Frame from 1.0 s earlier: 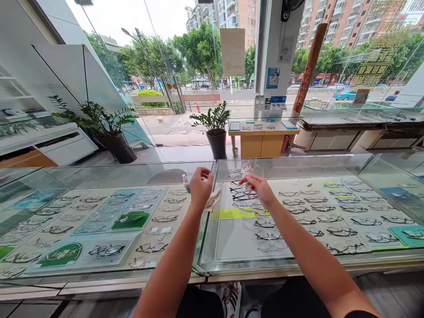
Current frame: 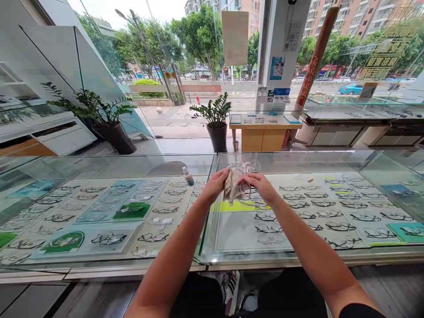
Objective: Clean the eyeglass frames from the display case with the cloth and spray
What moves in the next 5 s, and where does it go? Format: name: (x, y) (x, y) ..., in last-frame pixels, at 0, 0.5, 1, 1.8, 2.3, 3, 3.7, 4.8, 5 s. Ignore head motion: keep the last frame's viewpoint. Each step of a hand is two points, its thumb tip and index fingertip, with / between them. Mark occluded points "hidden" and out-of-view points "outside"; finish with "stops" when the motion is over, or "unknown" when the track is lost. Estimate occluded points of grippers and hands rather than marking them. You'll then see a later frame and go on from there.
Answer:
left hand: (232, 170)/(233, 175) (231, 169)/(236, 172) (236, 172)/(241, 176) (236, 175)/(239, 174) (234, 170)/(240, 178) (235, 172)/(239, 176) (239, 177)/(241, 173) (238, 174)/(240, 179) (234, 171)/(239, 178)
right hand: (243, 177)/(239, 185) (241, 179)/(237, 187) (240, 181)/(237, 190) (239, 183)/(235, 192) (239, 181)/(236, 190) (237, 183)/(235, 193) stops

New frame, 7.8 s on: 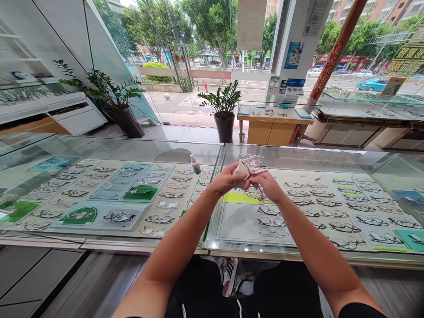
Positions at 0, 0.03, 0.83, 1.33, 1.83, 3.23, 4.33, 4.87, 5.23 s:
clear pink eyeglasses: (251, 177) (251, 177) (250, 176) (253, 174) (258, 170) (256, 173) stops
beige cleaning cloth: (242, 170) (242, 170) (241, 171) (241, 173) (249, 181) (250, 183) (250, 184) stops
left hand: (248, 174)/(250, 171) (248, 174)/(250, 172) (248, 170)/(250, 172) (237, 156)/(245, 166) (243, 161)/(253, 172) (257, 178)/(260, 177) (253, 173)/(256, 181) (254, 172)/(257, 182) (255, 175)/(258, 182)
right hand: (249, 178)/(245, 190) (249, 179)/(245, 190) (249, 178)/(244, 189) (258, 169)/(250, 177) (261, 163)/(254, 169) (256, 165)/(248, 167) stops

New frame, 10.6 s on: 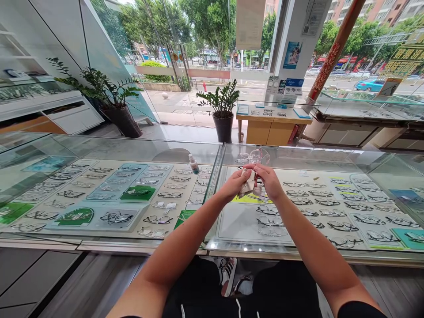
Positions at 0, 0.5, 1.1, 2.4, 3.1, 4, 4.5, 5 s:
clear pink eyeglasses: (255, 176) (256, 175) (255, 175) (254, 174) (250, 169) (255, 174) (257, 175) (258, 173)
beige cleaning cloth: (247, 183) (248, 183) (248, 182) (247, 182) (235, 172) (238, 179) (239, 179) (242, 180)
left hand: (253, 170)/(255, 179) (255, 173)/(257, 177) (253, 171)/(253, 177) (251, 167)/(253, 176) (250, 174)/(241, 153) (252, 180)/(248, 159) (256, 182)/(248, 160) (258, 185)/(253, 162)
right hand: (254, 167)/(245, 169) (253, 167)/(245, 170) (253, 167)/(244, 168) (255, 165)/(247, 167) (259, 167)/(253, 177) (260, 173)/(253, 188) (263, 168)/(256, 188) (266, 165)/(256, 192)

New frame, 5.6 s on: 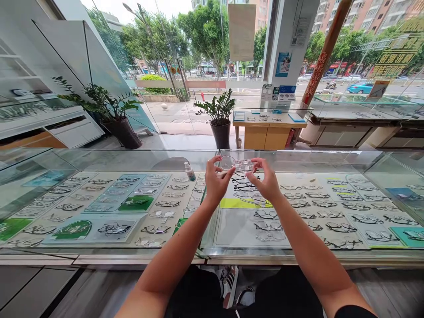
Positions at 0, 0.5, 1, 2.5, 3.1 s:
clear pink eyeglasses: (236, 164) (239, 138) (243, 120) (241, 118) (245, 117)
beige cleaning cloth: (221, 174) (214, 151) (211, 141) (208, 139) (212, 137)
left hand: (234, 168)/(221, 158) (233, 144)/(214, 132) (239, 131)/(208, 113) (242, 132)/(204, 106) (243, 129)/(210, 108)
right hand: (247, 173)/(251, 162) (248, 151)/(258, 134) (258, 132)/(270, 108) (254, 134)/(270, 113) (258, 134)/(274, 109)

